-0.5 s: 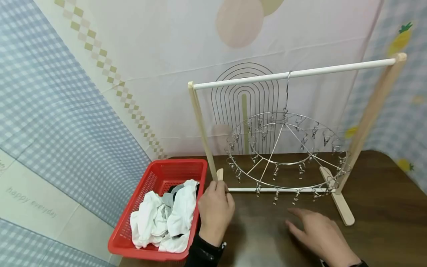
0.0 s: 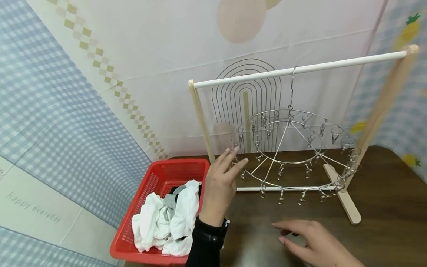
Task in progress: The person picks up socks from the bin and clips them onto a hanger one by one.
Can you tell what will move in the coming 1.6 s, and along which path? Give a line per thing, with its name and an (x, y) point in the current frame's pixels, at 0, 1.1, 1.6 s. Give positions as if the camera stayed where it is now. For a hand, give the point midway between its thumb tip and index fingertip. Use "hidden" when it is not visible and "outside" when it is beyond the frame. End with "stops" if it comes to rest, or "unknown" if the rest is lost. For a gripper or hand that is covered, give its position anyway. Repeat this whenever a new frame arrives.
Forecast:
round metal clip hanger: (293, 150) (295, 149) (302, 147)
left hand: (241, 164) (265, 180) (266, 180)
right hand: (275, 234) (260, 193) (265, 189)

